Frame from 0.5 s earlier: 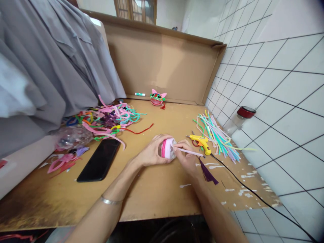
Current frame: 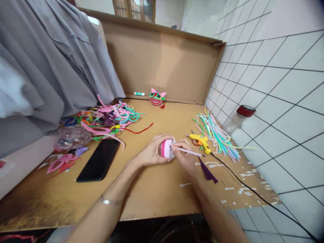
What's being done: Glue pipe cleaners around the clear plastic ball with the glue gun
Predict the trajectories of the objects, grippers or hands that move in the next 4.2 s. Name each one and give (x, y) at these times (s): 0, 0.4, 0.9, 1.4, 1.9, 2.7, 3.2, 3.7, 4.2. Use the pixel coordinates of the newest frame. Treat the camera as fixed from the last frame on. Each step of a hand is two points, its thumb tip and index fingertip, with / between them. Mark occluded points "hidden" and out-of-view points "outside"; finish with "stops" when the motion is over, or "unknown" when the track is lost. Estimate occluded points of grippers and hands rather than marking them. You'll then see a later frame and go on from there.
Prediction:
clear plastic ball wrapped in pink pipe cleaners: (168, 149) (167, 149) (166, 146) (168, 137) (166, 134) (160, 142) stops
yellow hot glue gun: (201, 141) (201, 141) (201, 141) (201, 129) (194, 115) (175, 123) (174, 125) stops
pale pink pipe cleaner: (186, 151) (185, 151) (179, 145) (168, 120) (168, 118) (161, 131) stops
left hand: (116, 161)/(119, 140) (116, 160)/(118, 139) (115, 155)/(115, 137) (113, 149)/(112, 133) (111, 150)/(111, 133) (110, 156)/(113, 138) stops
right hand: (119, 147)/(117, 148) (119, 147)/(117, 147) (121, 147)/(119, 142) (142, 140)/(152, 142) (140, 132)/(145, 128) (134, 134)/(135, 129) stops

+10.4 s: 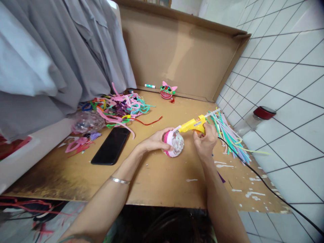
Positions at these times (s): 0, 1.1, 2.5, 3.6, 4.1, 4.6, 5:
clear plastic ball wrapped in pink pipe cleaners: (173, 144) (174, 143) (173, 143) (174, 143) (174, 143) (180, 147) (180, 143)
yellow hot glue gun: (194, 126) (195, 125) (194, 124) (195, 124) (194, 125) (221, 130) (216, 133)
pale pink pipe cleaner: (177, 129) (178, 129) (178, 129) (178, 129) (178, 128) (185, 132) (190, 132)
right hand: (143, 132)/(145, 125) (142, 131)/(144, 126) (142, 132)/(144, 125) (143, 132)/(144, 126) (140, 132)/(141, 127) (152, 133)/(160, 132) (152, 132)/(158, 129)

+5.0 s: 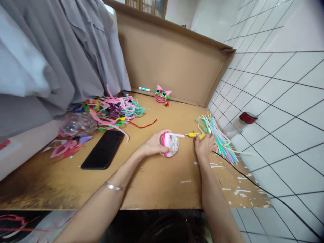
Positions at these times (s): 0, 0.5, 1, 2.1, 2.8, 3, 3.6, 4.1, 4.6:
clear plastic ball wrapped in pink pipe cleaners: (169, 144) (164, 142) stops
pale pink pipe cleaner: (177, 135) (171, 136) (171, 133) (168, 136) stops
right hand: (144, 135)/(150, 132) (124, 143)/(122, 133) (128, 139)/(124, 134) (123, 141)/(117, 137) (122, 143)/(116, 137) (121, 144)/(116, 138) (120, 145)/(115, 140) stops

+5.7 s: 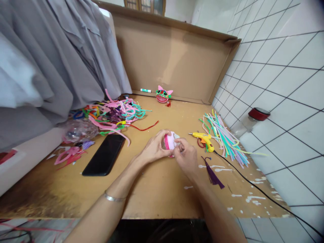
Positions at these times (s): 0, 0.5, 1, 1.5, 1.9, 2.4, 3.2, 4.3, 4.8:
pale pink pipe cleaner: (174, 138) (175, 139) (175, 139) (175, 140) (176, 139) (175, 139) (176, 139) (176, 138) (184, 134)
right hand: (123, 149)/(119, 143) (123, 148)/(119, 143) (124, 148)/(120, 143) (124, 147)/(120, 143) (123, 147)/(120, 143) (124, 147)/(120, 143) (124, 147)/(120, 143) (128, 141)/(121, 138) (131, 138)/(130, 132)

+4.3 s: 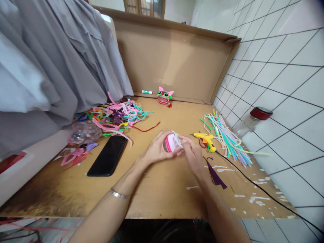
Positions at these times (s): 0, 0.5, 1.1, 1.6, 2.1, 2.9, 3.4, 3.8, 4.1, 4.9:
clear plastic ball wrapped in pink pipe cleaners: (172, 143) (176, 147) (174, 144) (174, 144) (173, 145) (173, 145) (174, 145) (174, 145) (175, 147) (173, 158)
pale pink pipe cleaner: (177, 138) (185, 134) (187, 140) (187, 139) (188, 140) (188, 141) (186, 143) (186, 144) (187, 145) (182, 165)
left hand: (120, 153)/(120, 134) (120, 152)/(119, 134) (120, 157)/(120, 136) (120, 158)/(121, 137) (120, 158)/(121, 138) (119, 158)/(121, 138) (120, 158)/(122, 139) (119, 158)/(122, 139) (119, 159)/(122, 140) (114, 164)/(121, 142)
right hand: (129, 141)/(122, 138) (132, 138)/(131, 132) (126, 142)/(123, 142) (127, 142)/(123, 142) (125, 143)/(123, 142) (125, 143)/(122, 142) (129, 146)/(122, 140) (125, 145)/(120, 139) (124, 144)/(120, 140) (131, 138)/(126, 136)

